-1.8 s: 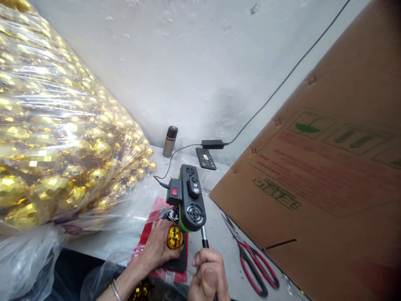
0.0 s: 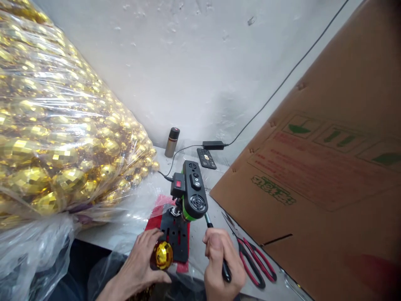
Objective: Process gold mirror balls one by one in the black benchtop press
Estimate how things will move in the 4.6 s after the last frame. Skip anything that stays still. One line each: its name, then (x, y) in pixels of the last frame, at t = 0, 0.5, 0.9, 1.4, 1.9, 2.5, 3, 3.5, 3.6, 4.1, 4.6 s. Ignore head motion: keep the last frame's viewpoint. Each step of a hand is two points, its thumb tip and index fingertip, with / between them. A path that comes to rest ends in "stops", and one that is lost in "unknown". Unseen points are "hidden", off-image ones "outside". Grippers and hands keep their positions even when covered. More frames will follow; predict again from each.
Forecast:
gold mirror ball: hidden hidden hidden (150, 218) (163, 227) (172, 233) (175, 233) (170, 232) (159, 239) (148, 255) (153, 257)
left hand: (166, 263)/(164, 233) (142, 183)/(146, 177) (149, 180)/(147, 174) (154, 223)/(152, 209) (167, 225)/(164, 218) (177, 239)/(174, 223) (180, 242)/(178, 224) (176, 242)/(172, 222) (167, 248)/(162, 225) (156, 265)/(150, 239) (152, 270)/(153, 241)
right hand: (212, 235)/(203, 250) (208, 242)/(200, 260) (208, 244)/(199, 262) (208, 243)/(199, 260) (209, 243)/(199, 260) (209, 246)/(199, 261) (209, 247)/(198, 263) (210, 245)/(200, 256) (207, 242)/(199, 251) (180, 257)/(181, 247) (158, 259)/(158, 243)

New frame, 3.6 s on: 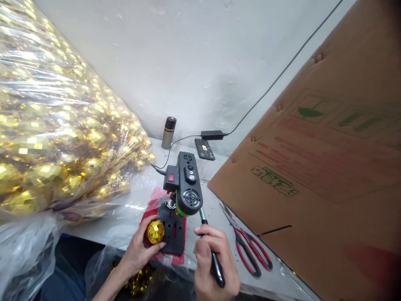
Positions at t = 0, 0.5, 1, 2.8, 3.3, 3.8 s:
gold mirror ball: (155, 232) (143, 247) (148, 250) hidden hidden outside
left hand: (163, 241)/(158, 218) (152, 258)/(145, 232) (146, 263)/(148, 234) (134, 236)/(134, 220) (129, 228)/(128, 215) (130, 230)/(130, 217)
right hand: (201, 239)/(192, 249) (174, 251)/(176, 240) (153, 253)/(153, 236) unknown

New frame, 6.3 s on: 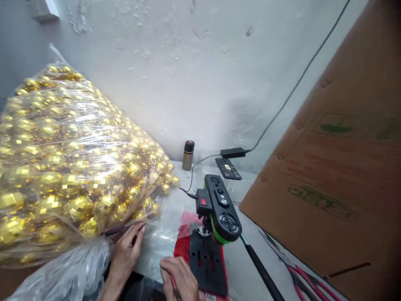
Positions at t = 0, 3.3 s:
left hand: (143, 230)/(147, 225) (209, 281)/(202, 254)

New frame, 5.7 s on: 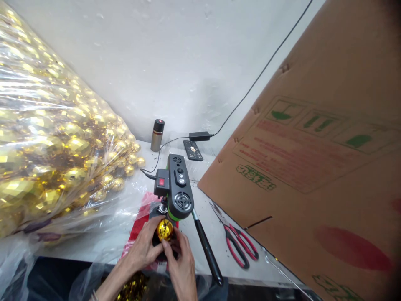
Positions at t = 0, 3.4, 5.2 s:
black-handled press lever: (206, 247) (195, 246) hidden
left hand: (162, 241)/(165, 219) (168, 238)/(167, 224) (104, 187)/(116, 174)
right hand: (166, 239)/(171, 228) (199, 252)/(181, 263) unknown

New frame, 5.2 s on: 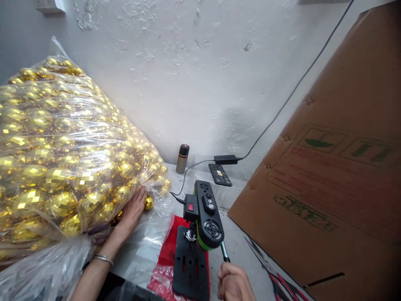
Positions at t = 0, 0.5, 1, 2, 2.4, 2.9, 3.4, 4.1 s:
gold mirror ball: hidden hidden hidden (182, 255) (187, 263) (191, 260) (192, 263) (193, 263)
left hand: (136, 204)/(146, 193) (136, 205)/(145, 196) (142, 204)/(149, 199) (188, 261)/(183, 243) (189, 276)/(188, 249) (193, 271)/(194, 250) (192, 276)/(193, 255) (192, 276)/(194, 255)

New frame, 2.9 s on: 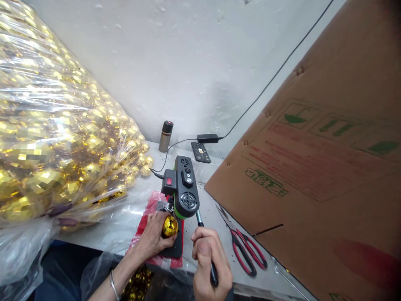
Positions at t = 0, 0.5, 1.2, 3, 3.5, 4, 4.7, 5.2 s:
gold mirror ball: hidden hidden hidden hidden hidden (142, 212) (164, 226) (168, 225)
left hand: (171, 235)/(172, 219) (170, 239)/(171, 222) (170, 239)/(172, 223) (124, 185)/(130, 183) unknown
right hand: (203, 241)/(192, 259) (199, 249)/(188, 261) (199, 250)/(188, 262) unknown

